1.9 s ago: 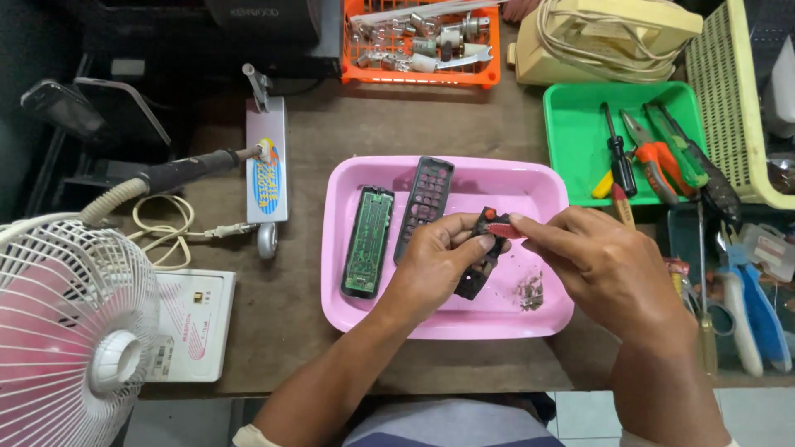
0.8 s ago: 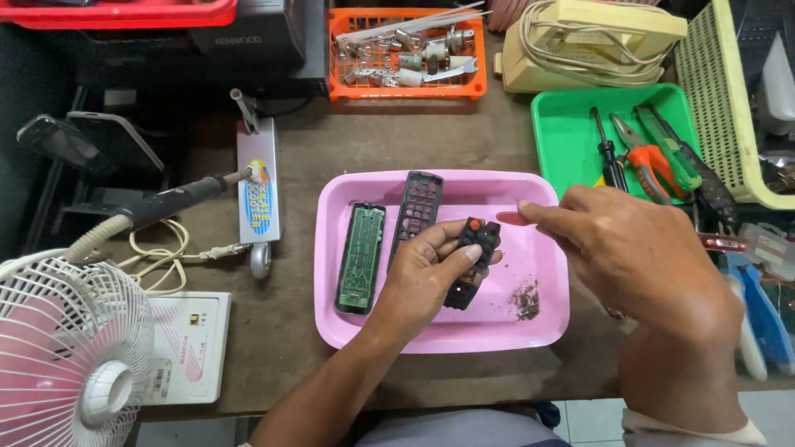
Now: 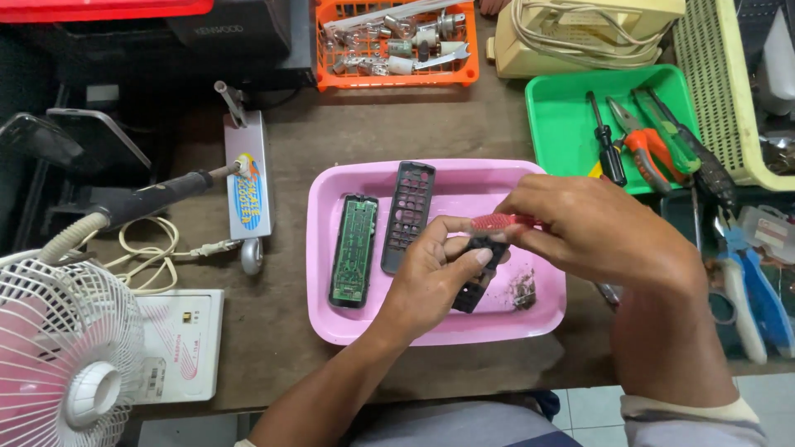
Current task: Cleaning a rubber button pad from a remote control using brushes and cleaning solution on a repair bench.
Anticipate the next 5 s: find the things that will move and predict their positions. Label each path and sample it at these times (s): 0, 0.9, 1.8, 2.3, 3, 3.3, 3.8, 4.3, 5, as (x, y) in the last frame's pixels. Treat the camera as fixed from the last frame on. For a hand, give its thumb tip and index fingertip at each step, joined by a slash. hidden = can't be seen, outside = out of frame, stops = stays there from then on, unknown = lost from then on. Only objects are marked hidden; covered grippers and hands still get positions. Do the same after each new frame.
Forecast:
black rubber button pad: (478, 271) (471, 268) (462, 259) (457, 260) (473, 272) (480, 259) (473, 248) (471, 255) (479, 261)
red toothbrush: (512, 222) (498, 225) (498, 233) (487, 235) (493, 208) (506, 198) (528, 170) (498, 241) (533, 200)
left hand: (487, 252)/(484, 236) (476, 249)/(478, 229) (467, 244)/(458, 214) (460, 239)/(453, 209) (482, 257)/(477, 215) (487, 263)/(497, 244) (473, 245)/(490, 233) (472, 249)/(488, 245) (478, 257)/(493, 250)
right hand: (503, 233)/(506, 228) (506, 228)/(532, 237) (509, 242)/(536, 248) (495, 245)/(508, 253) (490, 245)/(504, 226) (498, 225)/(511, 228) (530, 184)/(540, 158) (505, 250)/(518, 255) (544, 215)/(538, 194)

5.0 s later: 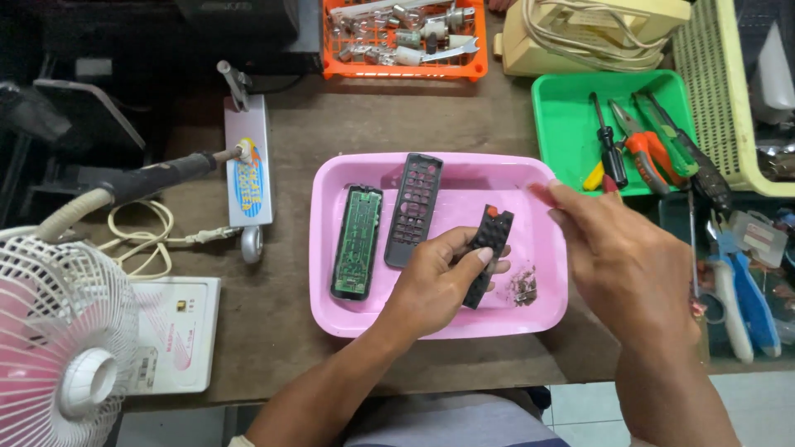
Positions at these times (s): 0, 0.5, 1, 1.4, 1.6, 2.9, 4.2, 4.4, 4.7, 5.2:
black rubber button pad: (487, 255) (485, 257) (503, 263) (489, 236) (474, 223) (451, 195) (455, 201) (461, 204) (470, 214) (488, 228)
red toothbrush: (544, 194) (490, 233) (556, 239) (492, 288) (550, 270) (539, 260) (529, 252) (561, 228) (545, 225) (539, 247)
left hand: (487, 250)/(501, 244) (487, 250)/(504, 248) (506, 267)/(522, 251) (473, 225)/(505, 230) (467, 228)/(489, 222) (443, 199)/(453, 183) (437, 204)/(455, 191) (442, 203)/(467, 192) (454, 212)/(475, 197) (480, 236)/(498, 216)
right hand: (555, 208)/(550, 187) (512, 251)/(494, 221) (526, 260)/(529, 249) (507, 281)/(494, 256) (544, 300)/(524, 242) (575, 267)/(586, 268) (559, 263)/(534, 248) (576, 239)/(610, 243) (557, 236)/(550, 221) (556, 270)/(549, 250)

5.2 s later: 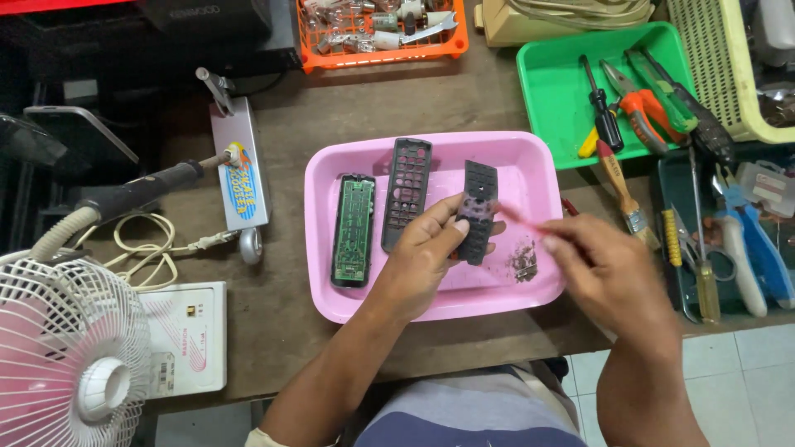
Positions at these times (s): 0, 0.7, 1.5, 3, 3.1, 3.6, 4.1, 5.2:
black rubber button pad: (477, 211) (408, 173) (454, 191) (461, 211) (461, 208) (467, 206) (466, 202) (471, 208)
red toothbrush: (532, 225) (503, 174) (618, 137) (589, 201) stops
clear and red tester screwdriver: (570, 209) (570, 209) (570, 209) (570, 209) (570, 209) (570, 209) (608, 237) (546, 120)
left hand: (469, 219)/(487, 198) (402, 194)/(410, 157) (430, 194)/(456, 170) (457, 211)/(464, 189) (456, 213)/(461, 187) (459, 213)/(463, 193) (457, 211)/(458, 192) (455, 212)/(468, 186)
right hand: (548, 247)/(541, 227) (521, 183)/(525, 181) (640, 180)/(634, 163) (605, 196)/(598, 188) (609, 218)/(604, 212) (612, 244)/(620, 251) (606, 256)/(621, 270) (559, 146)/(572, 156)

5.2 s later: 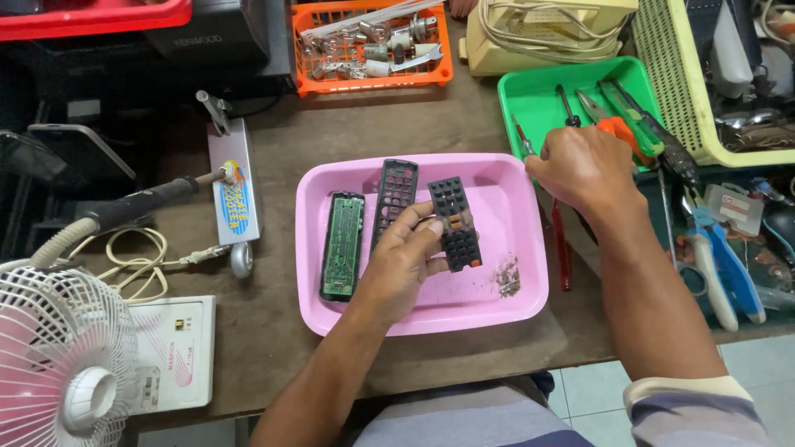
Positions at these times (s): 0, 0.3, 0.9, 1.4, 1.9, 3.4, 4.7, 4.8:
black rubber button pad: (455, 223) (453, 224) (438, 214) (321, 266) (327, 241) (416, 188) (427, 195) (426, 194)
wooden paintbrush with red tip: (611, 194) (611, 194) (621, 181) (531, 244) (521, 221) (426, 141) (466, 164) (448, 155)
left hand: (439, 227)/(452, 203) (433, 222)/(450, 201) (430, 217)/(436, 200) (313, 275)/(316, 247) (321, 244)/(325, 219) (415, 191)/(423, 178) (424, 198)/(433, 179) (424, 198)/(431, 181)
right hand: (538, 167)/(551, 177) (582, 169)/(599, 178) (628, 213)/(632, 202) (544, 266)/(564, 267) (536, 235)/(554, 236) (464, 228)/(455, 209) (499, 239)/(487, 219) (489, 236)/(485, 225)

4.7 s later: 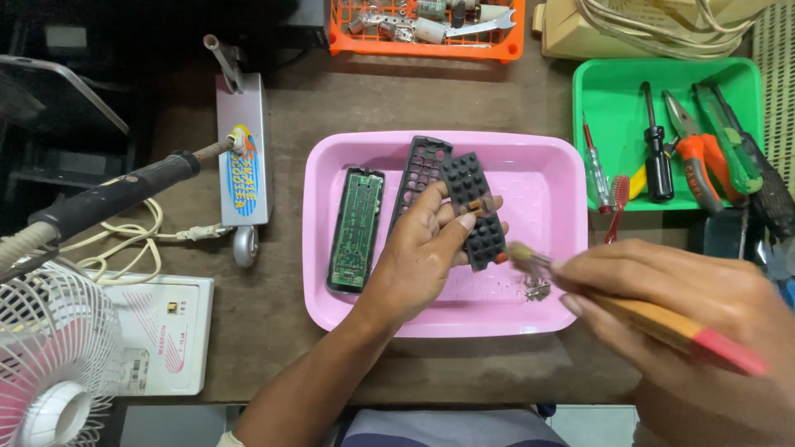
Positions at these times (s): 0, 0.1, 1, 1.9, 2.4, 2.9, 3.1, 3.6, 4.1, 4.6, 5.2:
black rubber button pad: (473, 211) (473, 210) (500, 248) (504, 259) (519, 273) (515, 266) (528, 263) (509, 252) (555, 192) (674, 149) (614, 141)
wooden paintbrush with red tip: (627, 308) (583, 277) (592, 253) (654, 213) (557, 211) (545, 208) (564, 200) (576, 204) (620, 199) (758, 138) (727, 72)
left hand: (470, 215)/(483, 192) (471, 216)/(481, 194) (492, 245)/(508, 209) (496, 262)/(518, 224) (512, 278)/(537, 247) (512, 239)/(519, 268) (525, 265)/(525, 261) (498, 256)/(509, 250) (478, 275)/(454, 300) (473, 281)/(482, 281) (636, 125)/(633, 126)
right hand: (571, 309)/(559, 279) (551, 290)/(546, 273) (558, 261)/(544, 240) (594, 203)/(596, 181) (549, 236)/(570, 235) (550, 225)/(569, 225) (563, 220)/(584, 221) (555, 231)/(556, 211) (600, 219)/(608, 208) (715, 153)/(747, 161) (681, 105)/(681, 99)

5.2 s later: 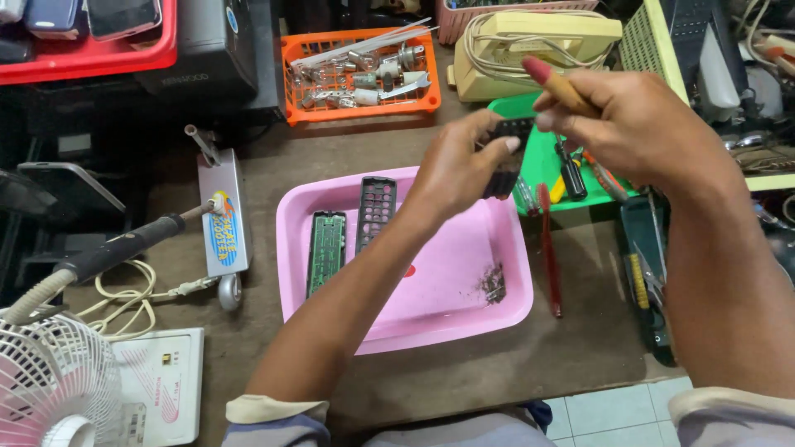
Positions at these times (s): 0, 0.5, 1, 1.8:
black rubber button pad: (507, 155) (482, 151) (453, 169) (449, 168)
wooden paintbrush with red tip: (565, 94) (540, 102) (481, 114) (484, 108)
left hand: (515, 141)/(515, 142) (484, 132)/(485, 126) (451, 157)/(450, 140) (367, 206)/(357, 187)
right hand: (543, 122)/(544, 118) (516, 133)/(511, 106) (470, 147)/(470, 137) (473, 133)/(470, 122)

